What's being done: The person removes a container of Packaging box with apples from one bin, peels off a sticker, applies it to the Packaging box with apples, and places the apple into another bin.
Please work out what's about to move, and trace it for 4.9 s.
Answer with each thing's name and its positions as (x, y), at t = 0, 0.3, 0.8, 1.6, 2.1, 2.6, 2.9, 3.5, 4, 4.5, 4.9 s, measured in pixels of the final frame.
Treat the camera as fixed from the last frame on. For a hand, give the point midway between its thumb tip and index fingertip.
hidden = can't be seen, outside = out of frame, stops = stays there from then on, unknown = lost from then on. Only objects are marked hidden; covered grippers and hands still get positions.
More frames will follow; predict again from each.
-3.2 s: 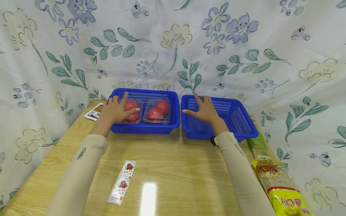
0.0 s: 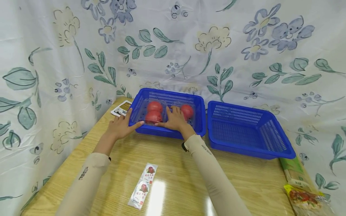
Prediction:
right hand: (158, 115) (158, 116) (156, 117) (155, 114) (155, 113) (154, 113) (155, 112) (153, 108) (151, 107) stops

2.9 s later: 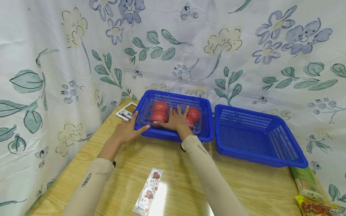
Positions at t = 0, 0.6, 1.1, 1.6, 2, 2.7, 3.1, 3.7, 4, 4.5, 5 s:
clear plastic box with two red apples: (158, 112) (159, 111) (159, 110) (158, 109) (158, 109) (159, 108) (158, 107) (159, 106) (160, 105) (162, 106) (167, 108)
right hand: (160, 115) (159, 111) (157, 110) (155, 108) (155, 109) (158, 108) (158, 107) (160, 106) (162, 105) (165, 106) (171, 107)

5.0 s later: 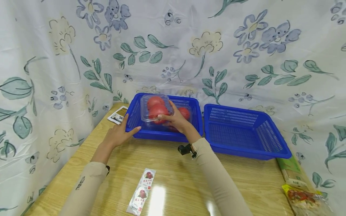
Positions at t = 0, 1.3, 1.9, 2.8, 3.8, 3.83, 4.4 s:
clear plastic box with two red apples: (156, 109) (166, 119) (173, 130) (180, 154) (182, 167) stops
left hand: (129, 120) (131, 116) (144, 120) (159, 143) (161, 157) (161, 158) (161, 161)
right hand: (160, 108) (174, 115) (181, 125) (191, 145) (192, 157) stops

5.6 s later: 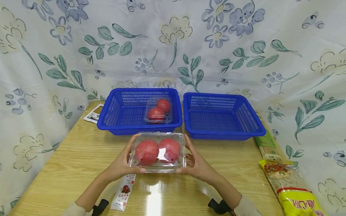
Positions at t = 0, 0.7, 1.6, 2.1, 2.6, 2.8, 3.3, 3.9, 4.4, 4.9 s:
clear plastic box with two red apples: (158, 152) (163, 159) (167, 162) (168, 162) (167, 162) (167, 161) (167, 157) stops
left hand: (138, 151) (144, 157) (148, 161) (149, 162) (149, 162) (149, 161) (150, 157) (149, 156) (131, 165) (129, 167)
right hand: (178, 151) (177, 160) (179, 164) (179, 164) (179, 163) (179, 162) (179, 158) (179, 159) (183, 157) (185, 156)

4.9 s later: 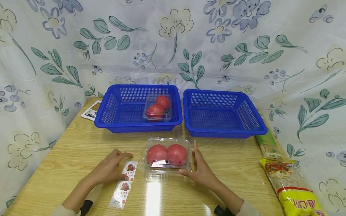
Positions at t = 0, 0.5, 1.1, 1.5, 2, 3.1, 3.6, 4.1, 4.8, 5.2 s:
white strip of apple stickers: (124, 185) (123, 181) (128, 180) (134, 183) (128, 177) (153, 164) (166, 168) (167, 163) (175, 155) (178, 155)
left hand: (127, 166) (123, 175) (129, 172) (131, 175) (122, 169) (144, 150) (154, 151) (157, 154) (156, 166) (160, 170)

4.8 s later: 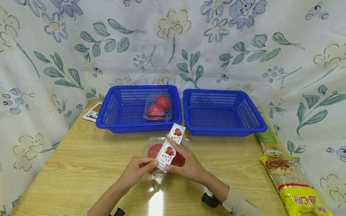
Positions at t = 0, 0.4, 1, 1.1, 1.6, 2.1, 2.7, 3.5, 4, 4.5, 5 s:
white strip of apple stickers: (170, 148) (171, 148) (168, 145) (168, 145) (167, 144) (165, 147) (164, 151) (162, 153) (157, 154) stops
left hand: (156, 164) (160, 169) (159, 165) (160, 164) (161, 163) (160, 163) (158, 165) (156, 160) (151, 155) stops
right hand: (162, 152) (163, 152) (160, 155) (160, 156) (160, 155) (163, 150) (171, 138) (165, 144) (162, 162) (162, 161) (162, 158)

